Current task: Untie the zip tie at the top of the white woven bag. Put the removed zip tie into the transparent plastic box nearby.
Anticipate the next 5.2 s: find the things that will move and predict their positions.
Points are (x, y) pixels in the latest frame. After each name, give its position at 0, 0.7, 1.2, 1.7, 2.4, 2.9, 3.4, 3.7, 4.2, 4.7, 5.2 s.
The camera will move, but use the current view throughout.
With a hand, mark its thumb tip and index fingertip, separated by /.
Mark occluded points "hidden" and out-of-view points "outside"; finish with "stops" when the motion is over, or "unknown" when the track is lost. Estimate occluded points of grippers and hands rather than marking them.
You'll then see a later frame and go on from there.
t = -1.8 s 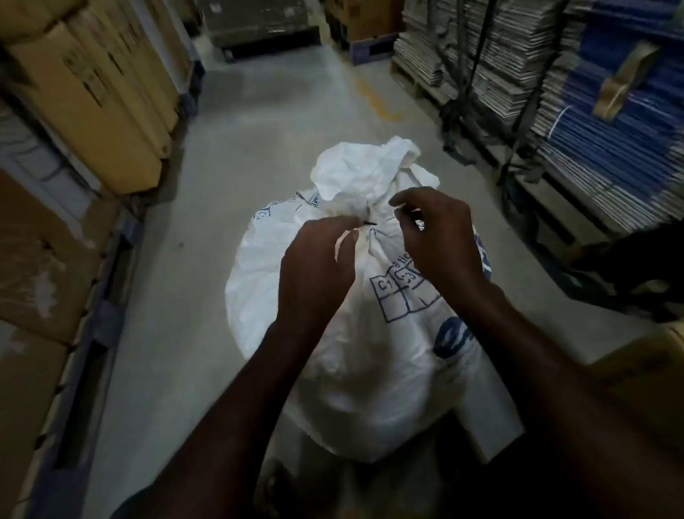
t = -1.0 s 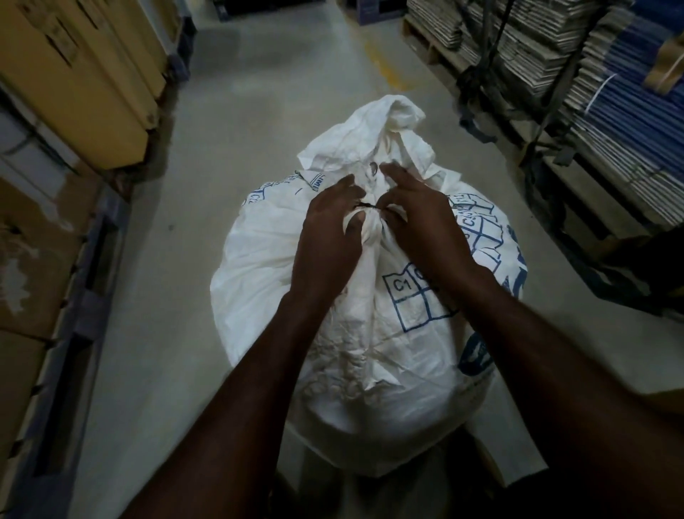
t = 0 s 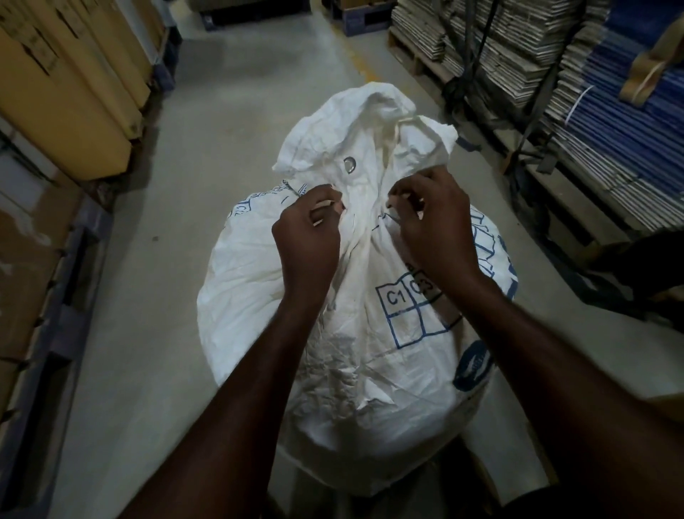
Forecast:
white woven bag: (357, 305) (368, 334) (374, 331) (374, 331) (374, 331) (374, 331) (374, 331) (374, 331) (374, 331) (374, 331) (340, 333)
black zip tie: (385, 213) (477, 207) (465, 251) (538, 316) outside outside outside hidden hidden hidden hidden
left hand: (335, 209)/(339, 198) (375, 255)/(386, 231) (404, 257)/(409, 254) (421, 316)/(444, 290) outside outside outside outside (646, 362)/outside (235, 265)/(259, 233) (298, 210)/(299, 138)
right hand: (401, 198)/(394, 200) (539, 203)/(538, 205) (544, 339)/(575, 363) (665, 408)/outside unknown

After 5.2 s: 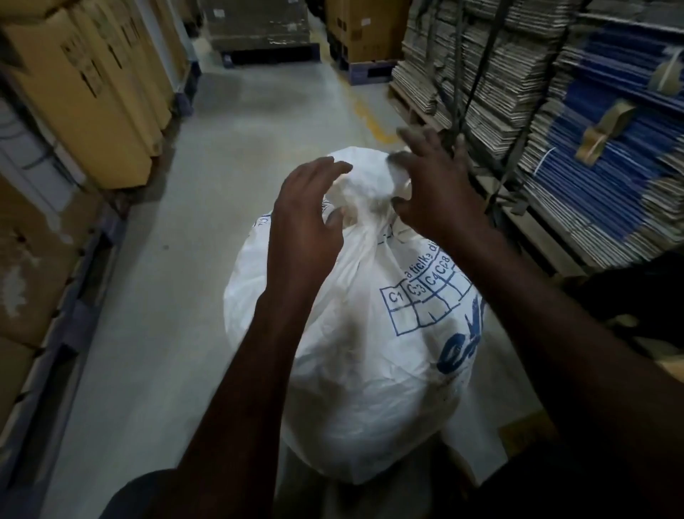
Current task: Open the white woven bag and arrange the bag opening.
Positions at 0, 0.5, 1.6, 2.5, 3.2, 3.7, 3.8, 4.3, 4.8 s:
white woven bag: (353, 316) (357, 330) (362, 320) (363, 320) (358, 320) (354, 314) (351, 309) (353, 307) (358, 309)
left hand: (336, 218)/(343, 171) (325, 310)/(341, 289) (361, 277)/(369, 239) (389, 229)/(407, 212) (357, 278)/(323, 238) (360, 263)/(317, 217) (340, 260)/(275, 210) (322, 265)/(299, 239) (382, 273)/(373, 224)
right hand: (398, 202)/(392, 158) (368, 332)/(370, 315) (405, 279)/(416, 224) (400, 257)/(384, 224) (410, 251)/(424, 253) (373, 272)/(393, 251) (384, 271)/(430, 240) (383, 260)/(392, 225) (375, 298)/(385, 280)

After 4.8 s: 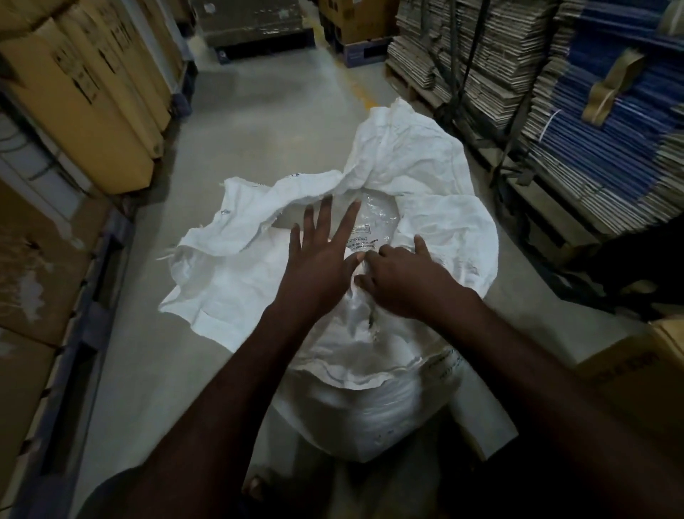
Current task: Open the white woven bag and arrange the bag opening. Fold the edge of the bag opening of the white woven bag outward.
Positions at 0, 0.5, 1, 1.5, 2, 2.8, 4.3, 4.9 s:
white woven bag: (347, 289) (351, 300) (347, 286) (351, 276) (341, 265) (334, 284) stops
left hand: (362, 250)/(350, 201) (367, 313)/(361, 288) (357, 229)/(352, 181) (334, 176)/(313, 161) (330, 184)/(327, 166) (331, 364)/(339, 292) (309, 245)/(297, 229) (317, 247)/(325, 207)
right hand: (357, 275)/(369, 257) (371, 314)/(377, 303) (360, 272)/(371, 217) (368, 270)/(386, 207) (359, 256)/(376, 207) (364, 376)/(356, 320) (345, 262)/(339, 229) (357, 256)/(342, 206)

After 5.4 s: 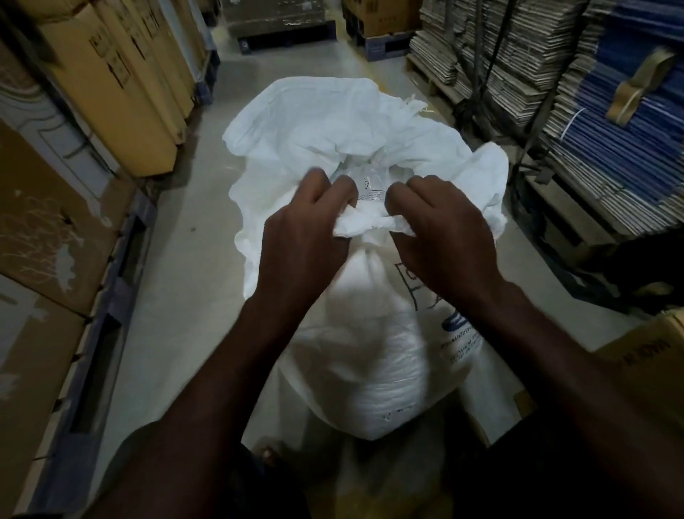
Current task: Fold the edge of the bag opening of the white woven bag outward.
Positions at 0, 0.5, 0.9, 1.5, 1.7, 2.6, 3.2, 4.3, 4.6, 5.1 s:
white woven bag: (366, 251) (364, 249) (369, 253) (370, 252) (366, 253) (366, 255) (364, 258) (365, 256) (367, 256) (330, 282)
left hand: (346, 219)/(344, 209) (347, 258)/(339, 192) (374, 245)/(352, 224) (366, 246)/(372, 209) (326, 221)/(321, 208) (349, 252)/(345, 225) (321, 275)/(326, 262) (356, 260)/(367, 223) (354, 243)/(350, 207) (214, 223)/(232, 196)
right hand: (405, 222)/(398, 212) (389, 257)/(390, 227) (423, 228)/(393, 190) (441, 209)/(418, 189) (397, 233)/(392, 213) (380, 263)/(384, 218) (398, 261)/(384, 264) (420, 257)/(419, 225) (432, 221)/(427, 184) (317, 307)/(297, 234)

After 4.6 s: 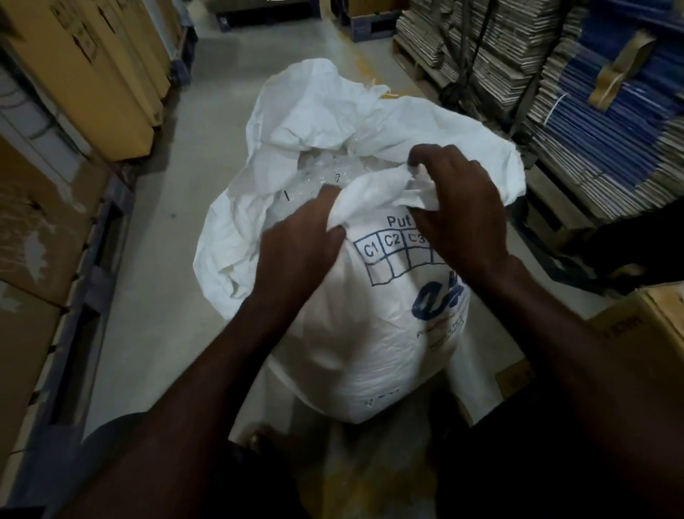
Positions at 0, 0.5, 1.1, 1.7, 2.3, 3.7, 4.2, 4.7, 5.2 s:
white woven bag: (353, 238) (316, 264) (327, 277) (329, 270) (329, 265) (333, 271) (305, 256) (277, 266) (284, 267)
left hand: (339, 224)/(336, 187) (193, 202)/(212, 174) (287, 231)/(294, 195) (296, 241)/(291, 212) (305, 308)/(267, 288) (302, 308)/(317, 280) (223, 238)/(226, 238) (198, 259)/(228, 219) (266, 255)/(271, 227)
right hand: (419, 201)/(414, 162) (302, 288)/(281, 212) (336, 264)/(324, 207) (364, 227)/(339, 191) (345, 262)/(323, 251) (326, 308)/(308, 278) (391, 275)/(369, 240) (339, 280)/(305, 282) (299, 299)/(307, 252)

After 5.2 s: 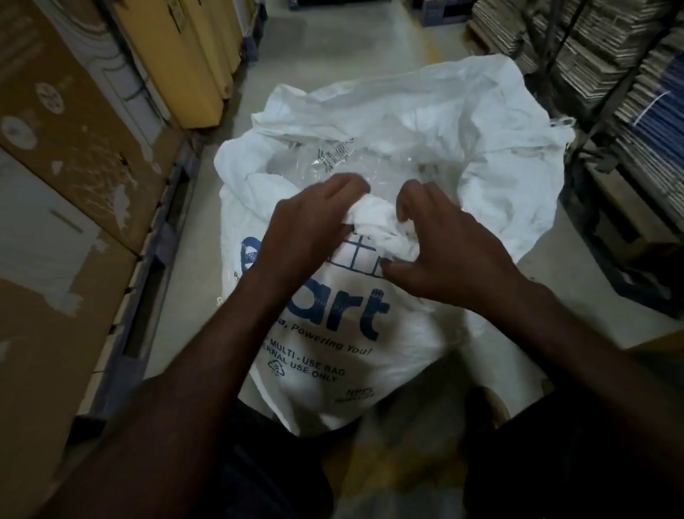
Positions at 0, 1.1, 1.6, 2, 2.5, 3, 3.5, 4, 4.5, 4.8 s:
white woven bag: (374, 230) (374, 230) (378, 231) (372, 239) (369, 236) (361, 234) (424, 219) (418, 244) (421, 248) (430, 244)
left hand: (356, 217)/(363, 191) (360, 225)/(361, 191) (366, 240)/(371, 196) (335, 259)/(355, 245) (329, 238)/(357, 210) (353, 256)/(371, 234) (461, 180)/(490, 161) (341, 192)/(360, 175) (375, 239)/(367, 221) (378, 238)/(382, 224)
right hand: (386, 261)/(401, 217) (419, 238)/(409, 187) (425, 248)/(387, 204) (381, 310)/(366, 234) (422, 243)/(415, 222) (435, 278)/(434, 232) (569, 220)/(572, 221) (425, 232)/(430, 213) (424, 232)/(418, 215) (480, 239)/(471, 208)

